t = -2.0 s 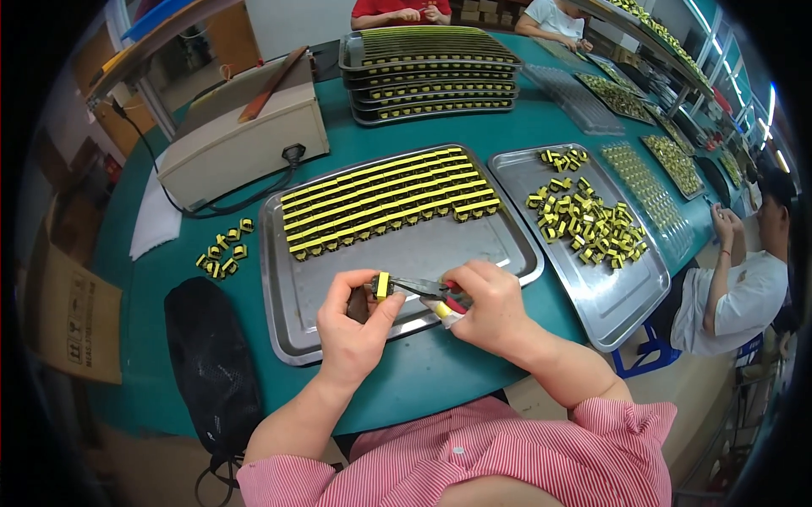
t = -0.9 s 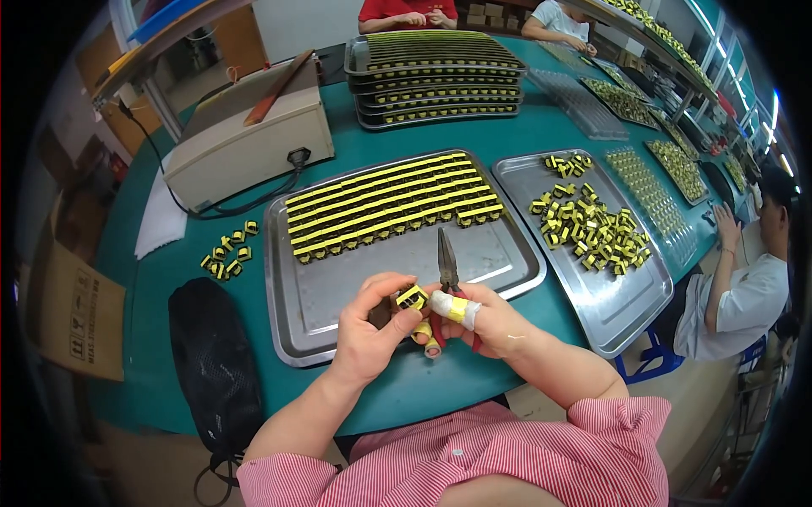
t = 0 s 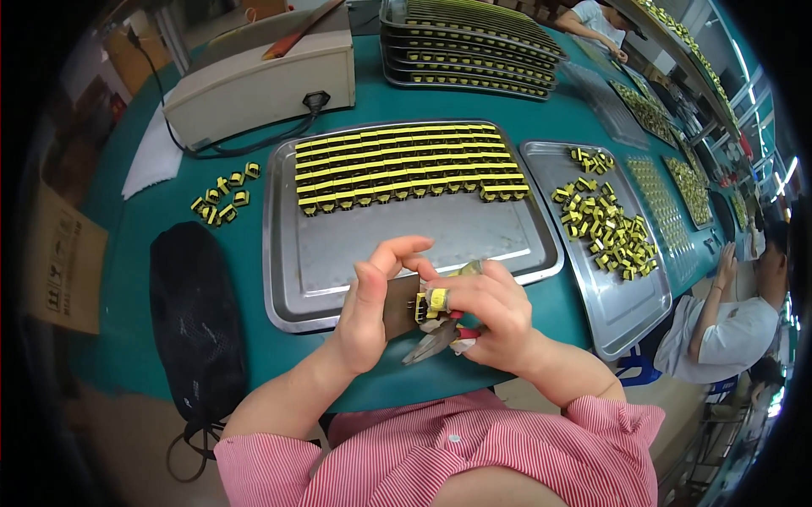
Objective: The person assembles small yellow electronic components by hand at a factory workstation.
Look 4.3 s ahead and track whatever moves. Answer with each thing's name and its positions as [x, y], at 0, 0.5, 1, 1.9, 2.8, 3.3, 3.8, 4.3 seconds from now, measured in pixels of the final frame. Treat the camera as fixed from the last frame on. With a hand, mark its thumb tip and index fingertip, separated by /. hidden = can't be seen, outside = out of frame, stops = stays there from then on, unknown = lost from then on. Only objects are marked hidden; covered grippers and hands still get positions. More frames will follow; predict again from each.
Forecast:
red-handled needle-nose pliers: [441, 336] [434, 340] [430, 341] [424, 347] [411, 333] [479, 243] [637, 263] [645, 277]
small flat brown plate: [401, 305] [405, 303] [409, 304] hidden hidden [400, 276] [430, 200] hidden
small yellow and black transformer: [430, 304] [428, 307] [425, 309] [423, 311] [420, 298] [441, 265] [468, 184] [466, 192]
left hand: [351, 260]/[427, 243] [364, 272]/[434, 248] [386, 275]/[442, 251] [397, 261]/[447, 253] [402, 254]/[426, 253] [437, 285]/[438, 248] [461, 193]/[459, 178] [455, 198]/[456, 182]
right hand: [444, 315]/[443, 298] [449, 323]/[443, 302] [447, 326]/[440, 303] [446, 331]/[439, 307] [432, 324]/[429, 299] [462, 269]/[443, 245] [633, 269]/[605, 244] [632, 281]/[646, 266]

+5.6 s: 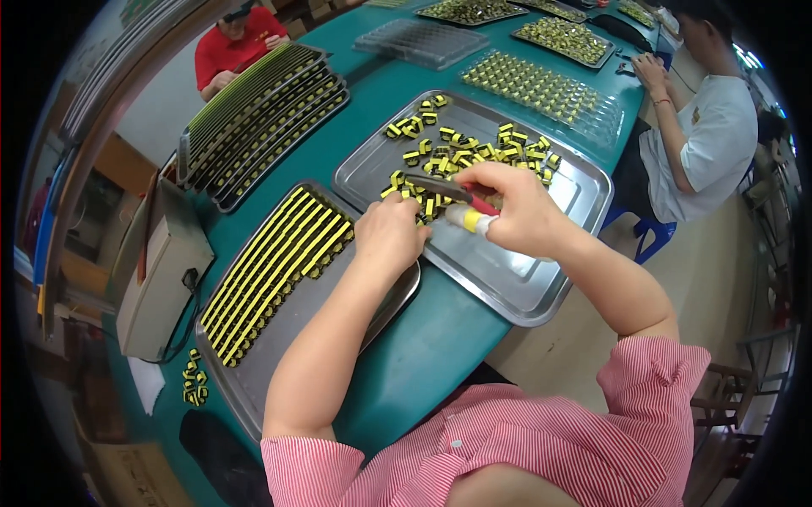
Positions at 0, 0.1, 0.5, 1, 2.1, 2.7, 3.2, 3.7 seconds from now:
red-handled needle-nose pliers: [454, 191] [464, 195] [467, 207] [347, 322] [301, 332] [336, 411] [331, 419] [327, 427]
small flat brown plate: hidden hidden [350, 256] [276, 390] [284, 392] [290, 407] [291, 410] [298, 405]
small yellow and black transformer: hidden hidden [379, 242] [294, 369] [300, 370] [310, 394] [309, 399] [308, 404]
left hand: [426, 231]/[414, 217] [426, 231]/[413, 217] [377, 255]/[372, 232] [288, 380]/[288, 351] [300, 384]/[293, 352] [242, 387]/[274, 350] [247, 395]/[282, 352] [257, 390]/[293, 350]
right hand: [457, 215]/[459, 186] [468, 218]/[470, 189] [456, 234]/[466, 207] [361, 337]/[364, 308] [305, 364]/[301, 366] [335, 391]/[305, 393] [337, 398]/[303, 397] [336, 403]/[303, 402]

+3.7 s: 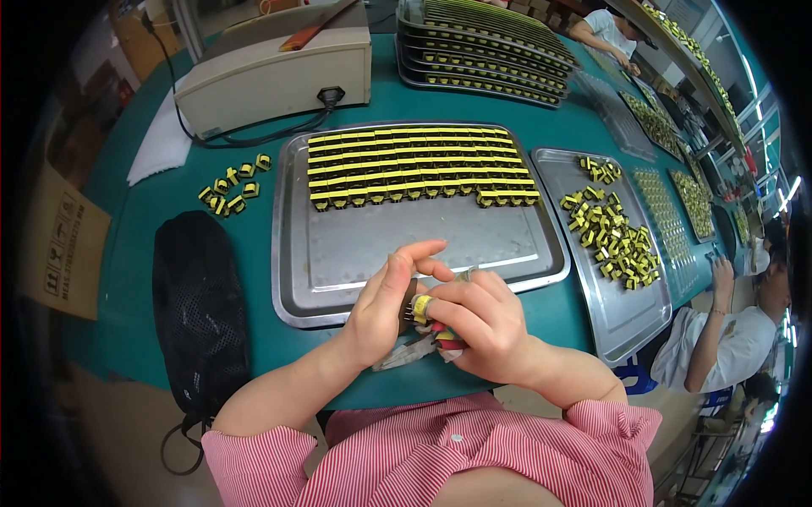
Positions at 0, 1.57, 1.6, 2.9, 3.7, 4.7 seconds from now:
red-handled needle-nose pliers: [422, 346] [500, 256] [518, 258] [638, 263] [511, 248] [477, 248]
small flat brown plate: [409, 303] [355, 274] [347, 274] hidden [408, 292] [393, 290]
small yellow and black transformer: [420, 309] [365, 229] [358, 227] [457, 196] hidden [471, 200]
small yellow and black transformer: hidden hidden hidden hidden [478, 273] [442, 276]
left hand: [390, 255]/[439, 246] [360, 240]/[364, 216] [350, 234]/[352, 213] [450, 204]/[453, 191] [438, 290]/[453, 258] [432, 293]/[437, 260]
right hand: [443, 326]/[434, 304] [498, 292]/[501, 248] [513, 294]/[518, 249] [630, 272]/[640, 260] [495, 262]/[477, 274] [458, 276]/[441, 267]

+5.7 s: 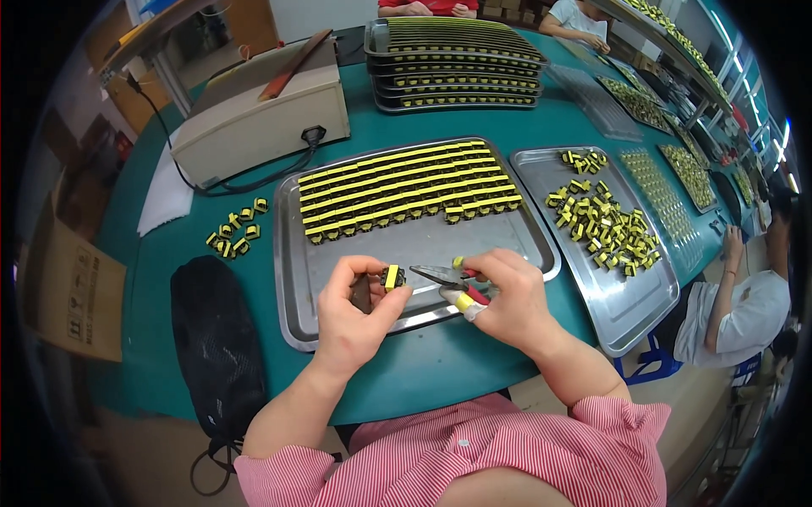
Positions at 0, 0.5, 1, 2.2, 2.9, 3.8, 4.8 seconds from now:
red-handled needle-nose pliers: [454, 280] [451, 283] [453, 288] [465, 264] [442, 348] [430, 362] [472, 266]
small flat brown plate: [362, 295] [361, 294] [362, 297] [389, 306] [396, 322] [403, 324] [389, 306]
small yellow and black transformer: [393, 278] [393, 280] [395, 283] [430, 295] [424, 319] [415, 328] [432, 288]
left hand: [406, 290]/[383, 268] [404, 295]/[383, 271] [403, 297]/[384, 274] [427, 312]/[424, 282] [354, 271]/[418, 266] [365, 279]/[434, 267] [424, 312]/[422, 271]
right hand: [455, 291]/[466, 266] [453, 297]/[463, 267] [460, 298]/[467, 272] [450, 292]/[426, 293] [446, 335]/[436, 313] [444, 340]/[428, 323] [442, 297]/[441, 255]

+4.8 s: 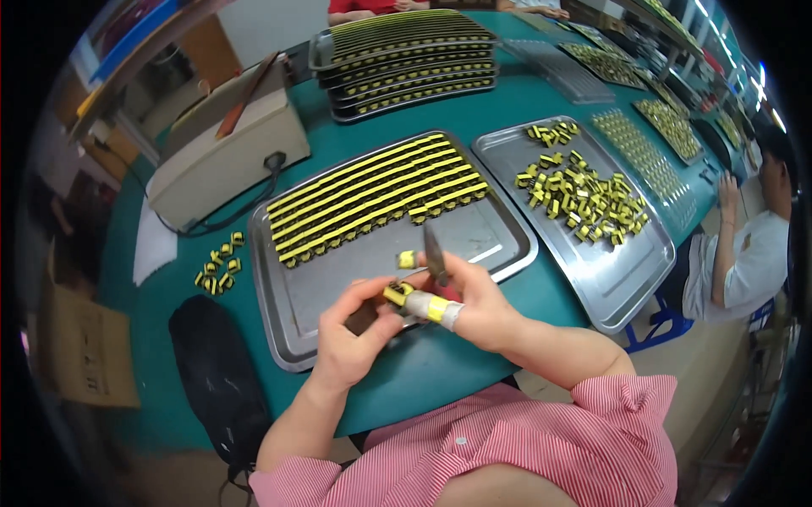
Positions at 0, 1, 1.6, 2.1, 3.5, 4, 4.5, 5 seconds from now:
red-handled needle-nose pliers: [436, 266] [633, 213] [564, 192] [534, 176] [410, 266] [427, 270] [417, 281] [417, 282]
small flat brown plate: [362, 318] hidden hidden [374, 321] [357, 313] [337, 303] [332, 309] [332, 311]
small yellow and black transformer: [397, 295] [395, 219] [401, 223] stops
small yellow and black transformer: hidden hidden hidden hidden [396, 297] [356, 284] stops
left hand: [396, 319]/[388, 279] [390, 230]/[388, 214] [390, 245]/[389, 223] [392, 323]/[390, 301] [404, 313]/[386, 289] [373, 293]/[355, 274] [374, 292]/[348, 281] [378, 294]/[347, 284]
right hand: [409, 303]/[406, 260] [612, 220]/[615, 199] [576, 206]/[576, 187] [542, 183]/[540, 174] [411, 282]/[389, 307] [418, 286]/[427, 260] [423, 293]/[435, 268] [426, 293]/[436, 269]

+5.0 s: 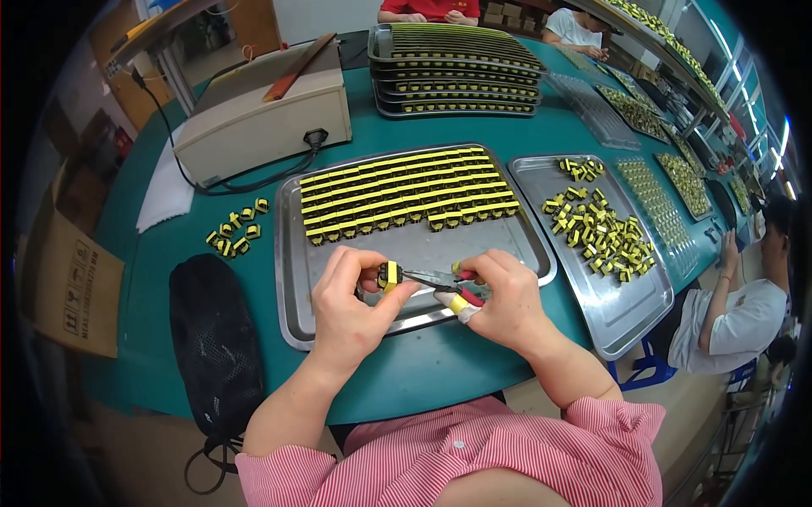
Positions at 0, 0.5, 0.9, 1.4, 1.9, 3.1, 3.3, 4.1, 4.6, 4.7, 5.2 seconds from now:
red-handled needle-nose pliers: [445, 281] [450, 286] [453, 284] [464, 257] [480, 277] [434, 359] [428, 357] [395, 343] [432, 285] [453, 261] [509, 228]
small flat brown plate: [360, 294] [367, 294] [373, 295] [379, 295] [391, 305] [406, 318] [407, 317] [379, 303] [348, 291] [367, 289] [360, 297]
small yellow and black transformer: [390, 274] [394, 280] [396, 280] [416, 282] [431, 292] [422, 322] [418, 320] [398, 308] [450, 277] [412, 264] [368, 259]
left hand: [409, 285]/[383, 270] [408, 288]/[387, 275] [409, 291]/[391, 276] [427, 303]/[419, 269] [382, 264]/[403, 250] [367, 269]/[437, 262] [374, 272]/[439, 264] [363, 260]/[394, 262] [337, 246]/[355, 237] [388, 293]/[393, 258] [364, 260]/[362, 241]
right hand: [451, 294]/[467, 272] [459, 295]/[472, 275] [458, 294]/[471, 273] [447, 279]/[425, 279] [442, 304]/[440, 275] [446, 334]/[434, 319] [443, 334]/[431, 317] [415, 330]/[417, 309] [434, 300]/[445, 264] [438, 282]/[437, 250] [503, 255]/[507, 229]

